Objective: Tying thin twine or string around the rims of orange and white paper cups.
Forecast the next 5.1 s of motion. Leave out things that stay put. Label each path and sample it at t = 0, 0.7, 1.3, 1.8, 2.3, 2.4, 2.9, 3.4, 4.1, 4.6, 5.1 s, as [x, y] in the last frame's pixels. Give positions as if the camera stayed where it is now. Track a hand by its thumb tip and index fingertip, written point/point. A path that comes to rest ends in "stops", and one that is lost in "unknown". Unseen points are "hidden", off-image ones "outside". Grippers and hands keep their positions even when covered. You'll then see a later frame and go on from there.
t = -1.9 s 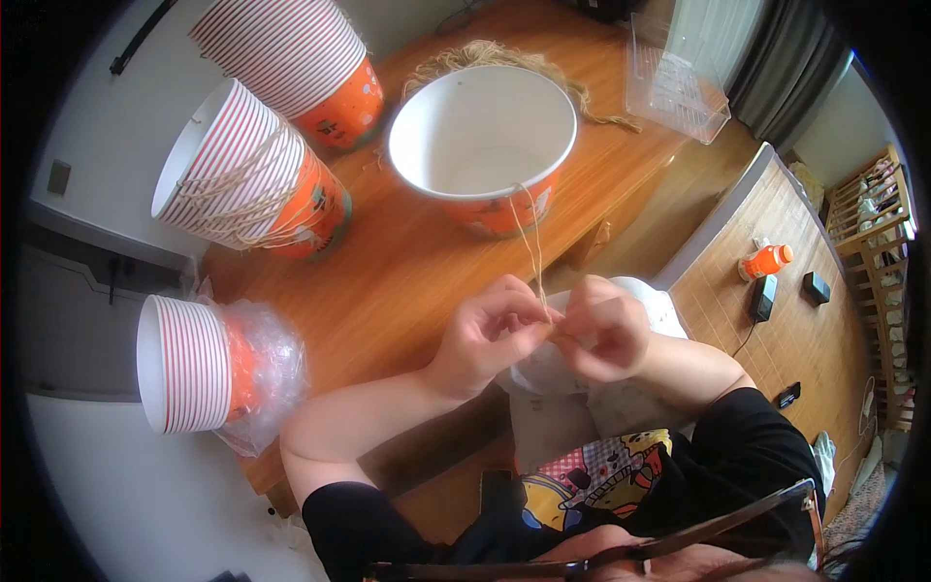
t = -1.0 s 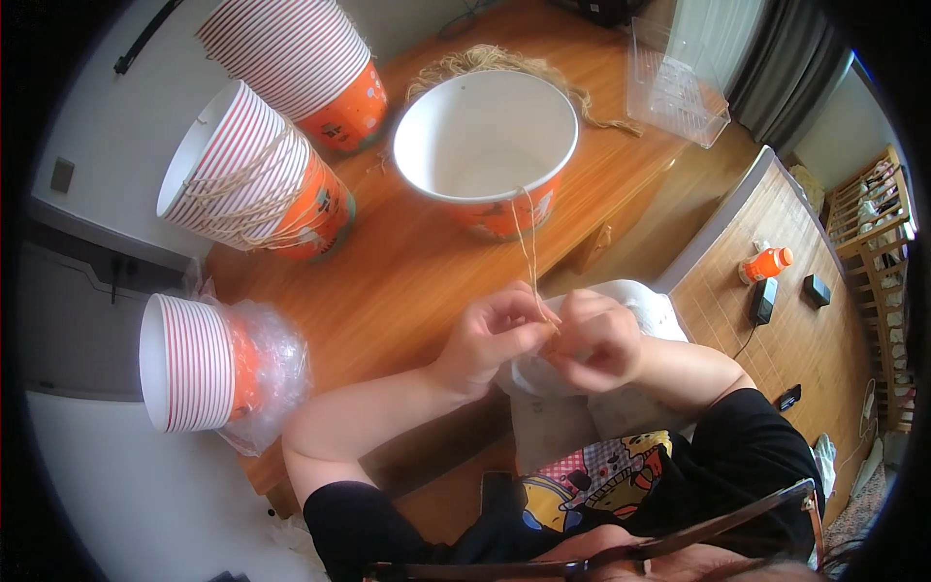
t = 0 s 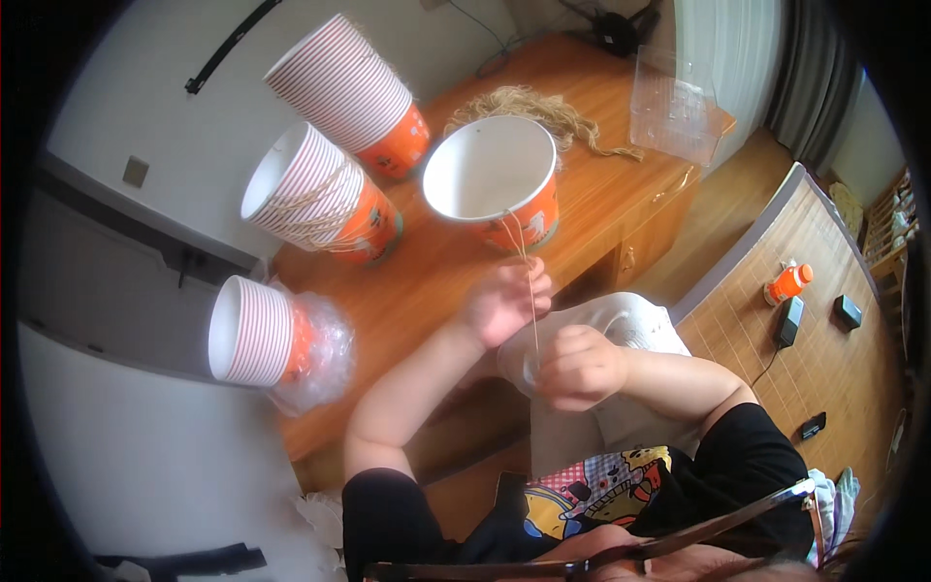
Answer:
orange and white paper cup: [495, 183] [490, 181] [486, 183] [484, 183] [491, 192] [491, 194] [493, 193] [500, 204] [511, 282] [502, 255] [506, 218]
thin piece of twine: [531, 298] [545, 301] [545, 296] [544, 296] [537, 330] [537, 330] [536, 337] [549, 369] [523, 273] [539, 237] [499, 219]
left hand: [517, 266]/[524, 267] [494, 225]/[501, 212] [477, 226]/[495, 221] [485, 230]/[490, 226] [488, 233]/[492, 231] [487, 235]/[491, 232] [491, 237]/[490, 237] [480, 256]/[483, 256] [437, 343]/[450, 326] [414, 271]/[423, 260] [600, 520]/[578, 518]
right hand: [542, 392]/[549, 388] [598, 415]/[605, 416] [611, 404]/[625, 403] [615, 411]/[626, 411] [601, 454]/[598, 452] [599, 456]/[595, 454] [595, 465]/[592, 460] [650, 509]/[658, 503] [548, 170]/[552, 163] [549, 184]/[546, 185] [548, 214]/[548, 213]

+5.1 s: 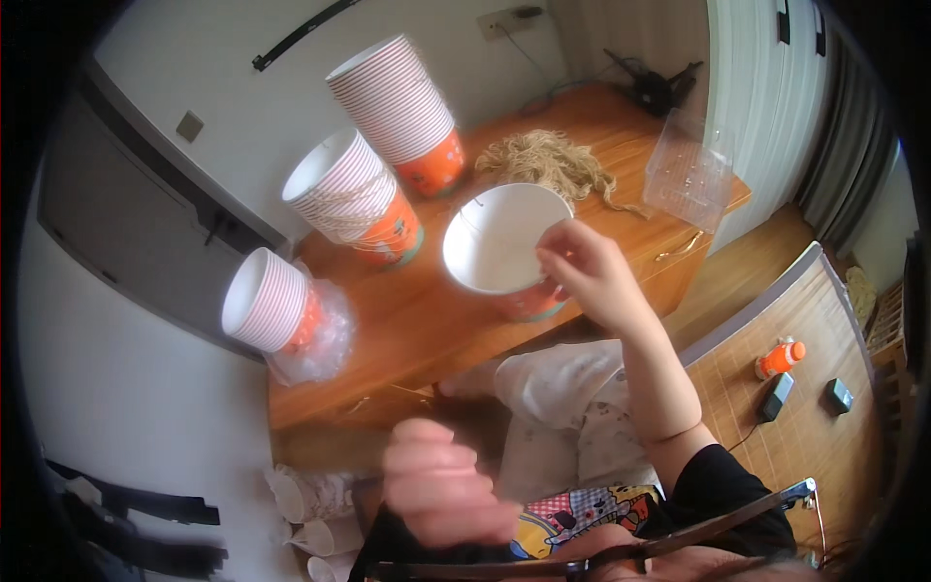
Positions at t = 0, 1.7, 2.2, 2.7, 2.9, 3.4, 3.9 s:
orange and white paper cup: [511, 250] [496, 264] stops
thin piece of twine: [502, 250] [533, 339] [526, 297] [523, 294] [527, 296] [525, 297] [528, 289]
left hand: [521, 516]/[501, 506] [501, 333]/[528, 335] [537, 349]/[550, 334] [526, 354]/[540, 355] [524, 351]/[538, 357] [526, 354]/[539, 357] [508, 320]/[525, 328]
right hand: [545, 254]/[545, 253] [567, 352]/[565, 341] [528, 350]/[518, 330] [527, 340]/[523, 323] [523, 340]/[517, 326] [521, 341]/[521, 325] [541, 292]/[543, 271]

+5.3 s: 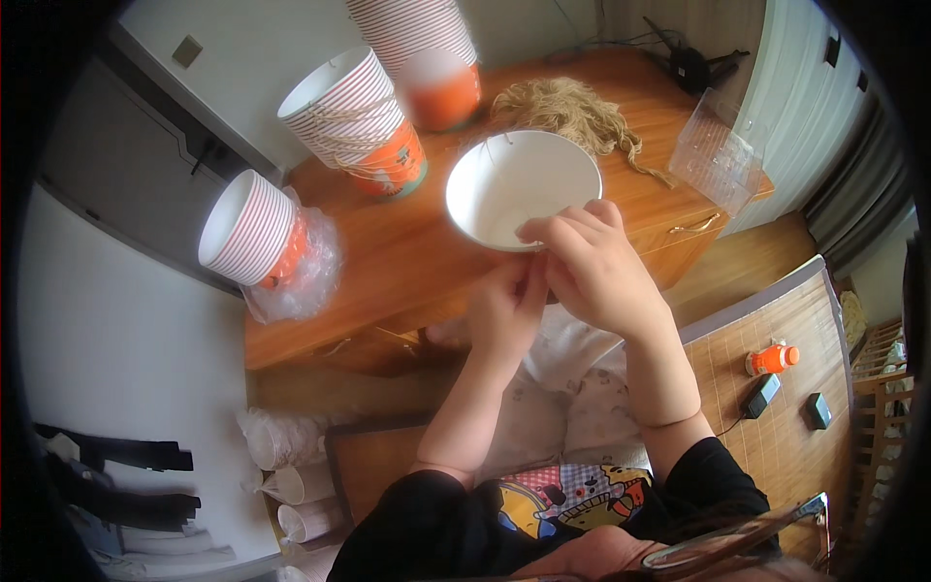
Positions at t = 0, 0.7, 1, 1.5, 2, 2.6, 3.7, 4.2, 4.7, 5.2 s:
thin piece of twine: [509, 204] [533, 247] [523, 249] [523, 246] [528, 245] [534, 241] [535, 247] [532, 246] [528, 242] [521, 245]
left hand: [540, 260]/[543, 263] [514, 269]/[525, 264] [513, 266]/[524, 262] [520, 273]/[523, 268] [522, 269]/[516, 259] [527, 266]/[525, 258] [529, 274]/[533, 265] [526, 275]/[531, 263] [508, 267]/[511, 258] [498, 271]/[494, 264]
right hand: [563, 259]/[535, 239] [565, 288]/[551, 268] [545, 310]/[539, 289] [552, 283]/[549, 248] [544, 294]/[551, 279] [564, 286]/[572, 268] [548, 289]/[569, 259] [546, 283]/[558, 263] [525, 273]/[528, 254] [511, 271]/[513, 252]

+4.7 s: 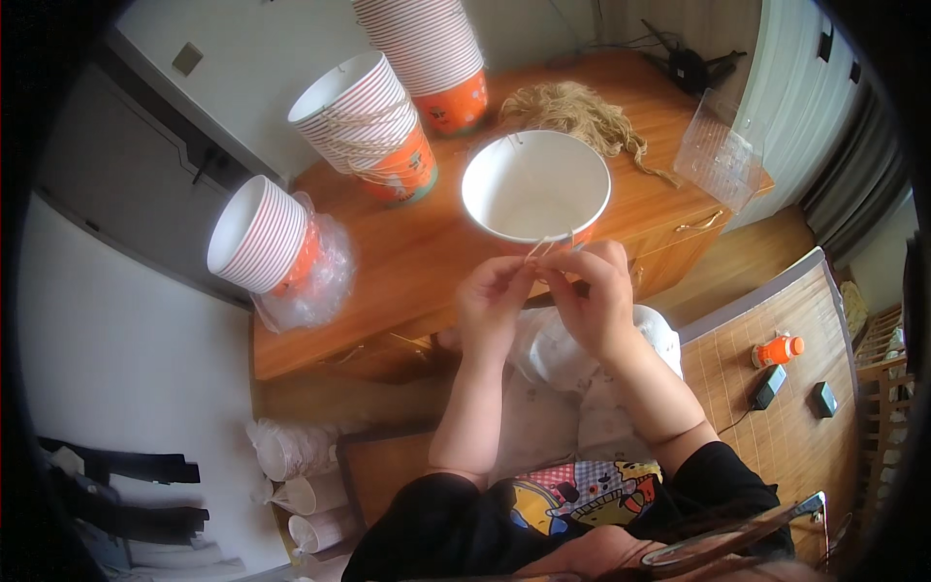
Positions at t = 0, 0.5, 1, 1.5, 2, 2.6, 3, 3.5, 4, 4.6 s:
left hand: [528, 268]/[530, 259] [518, 272]/[515, 265] [522, 275]/[514, 269] [520, 280]/[517, 273] [521, 280]/[520, 265] [523, 282]/[519, 276] [521, 279]/[516, 273] [523, 277]/[519, 274] [525, 275]/[525, 273] [534, 273]/[531, 270]
right hand: [546, 273]/[550, 254] [533, 271]/[537, 252] [544, 278]/[556, 253] [540, 275]/[553, 245] [540, 274]/[566, 249] [540, 280]/[542, 262] [544, 278]/[548, 258] [545, 277]/[559, 256] [550, 279]/[570, 253] [552, 279]/[580, 248]

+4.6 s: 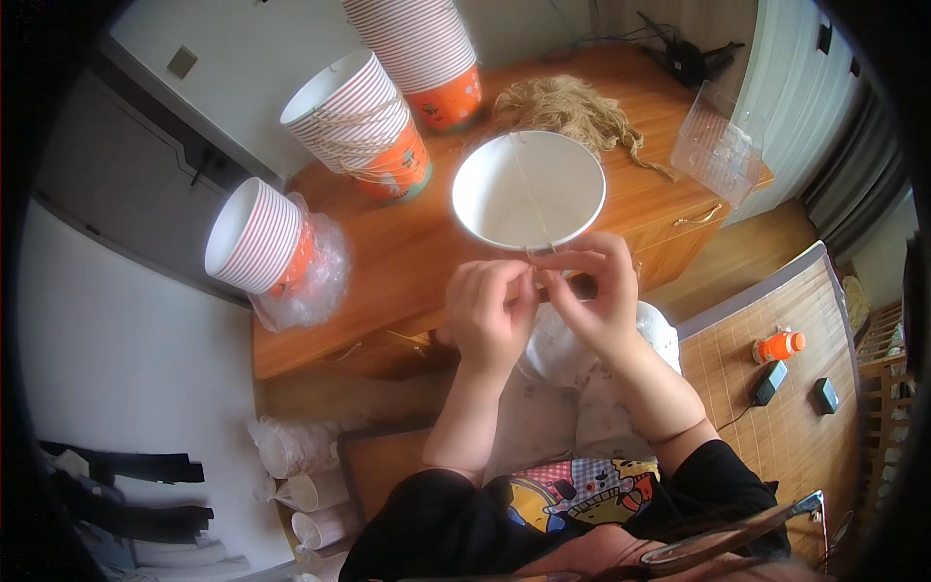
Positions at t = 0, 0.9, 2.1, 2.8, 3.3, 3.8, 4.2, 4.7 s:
left hand: [526, 271]/[523, 268] [523, 271]/[519, 269] [529, 274]/[534, 267] [533, 264]/[539, 269] [536, 272]/[543, 272] [544, 273]/[553, 277] [540, 275]/[550, 285] [527, 264]/[535, 292]
right hand: [545, 276]/[573, 245] [545, 279]/[572, 248] [553, 284]/[560, 276] [560, 289]/[572, 272] [565, 281]/[577, 266] [553, 280]/[543, 266] [558, 270]/[547, 256] [548, 293]/[558, 271]

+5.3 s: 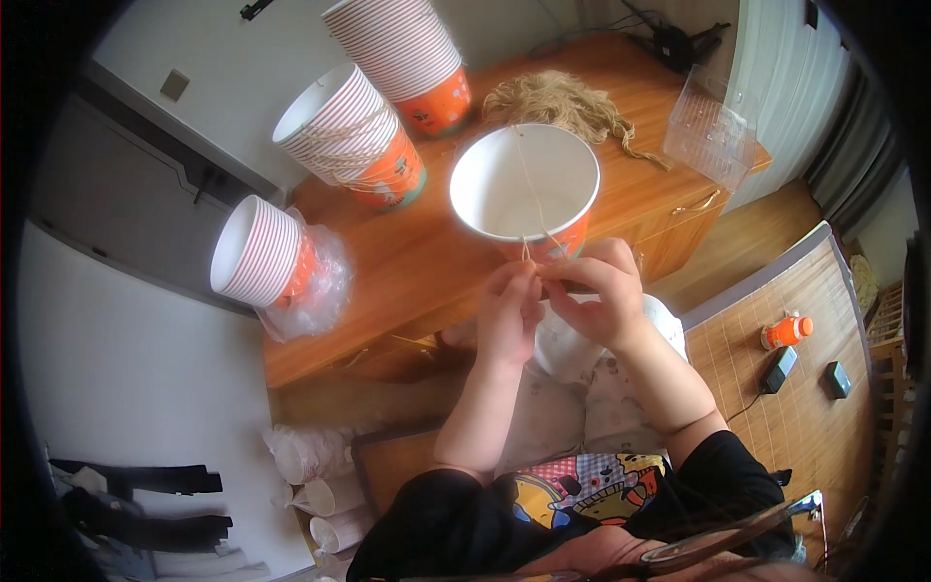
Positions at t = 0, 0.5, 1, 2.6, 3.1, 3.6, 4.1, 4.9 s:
left hand: [518, 259]/[526, 282] [513, 257]/[528, 273] [520, 263]/[528, 268] [522, 268]/[530, 273] [523, 267]/[530, 274] [520, 269]/[524, 271] [536, 280]/[534, 282] [523, 262]/[526, 280]
right hand: [549, 285]/[554, 265] [545, 279]/[556, 257] [545, 282]/[559, 258] [556, 276]/[586, 254] [561, 272]/[597, 247] [559, 276]/[574, 251] [559, 280]/[575, 255] [563, 293]/[560, 278]

